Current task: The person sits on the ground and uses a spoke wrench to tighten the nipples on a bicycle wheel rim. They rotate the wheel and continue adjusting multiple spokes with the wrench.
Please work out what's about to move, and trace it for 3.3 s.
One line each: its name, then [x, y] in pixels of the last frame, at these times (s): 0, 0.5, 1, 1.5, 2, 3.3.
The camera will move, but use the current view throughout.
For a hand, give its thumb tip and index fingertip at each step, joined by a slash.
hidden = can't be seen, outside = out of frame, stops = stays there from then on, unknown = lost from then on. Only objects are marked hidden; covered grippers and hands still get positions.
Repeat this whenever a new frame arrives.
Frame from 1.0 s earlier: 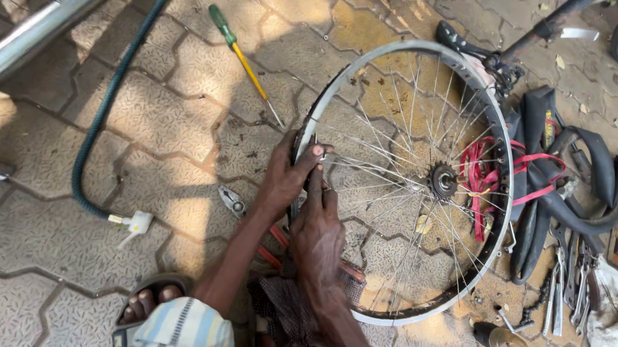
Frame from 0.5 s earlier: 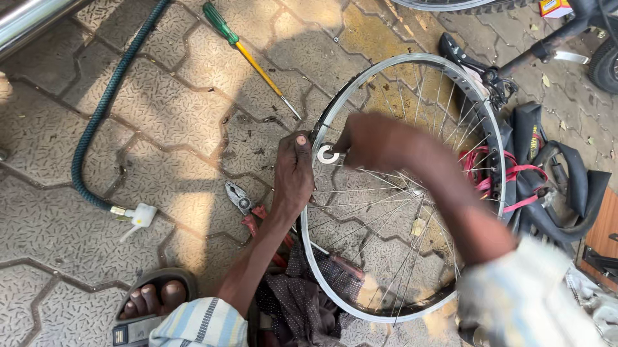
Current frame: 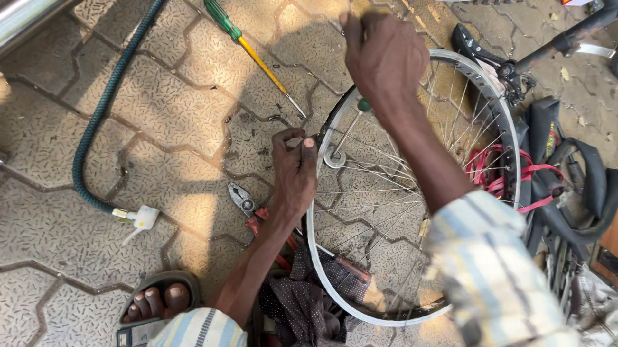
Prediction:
spoked bicycle wheel with silver rim: [412, 188] [415, 188] [411, 198] [420, 204] [423, 215] [430, 221]
round-headed spoke wrench with green handle: [348, 132] [343, 130] [344, 150] [355, 149] [334, 200] [345, 187]
left hand: [310, 143]/[318, 154] [314, 142]/[320, 144] [317, 156]/[320, 160] [324, 160]/[323, 162] [335, 161]/[340, 164] [324, 154]/[336, 164]
right hand: [350, 20]/[359, 38] [374, 6]/[379, 28] [388, 40]/[380, 86] [404, 35]/[388, 81] [350, 228]/[352, 227] [344, 209]/[360, 186]

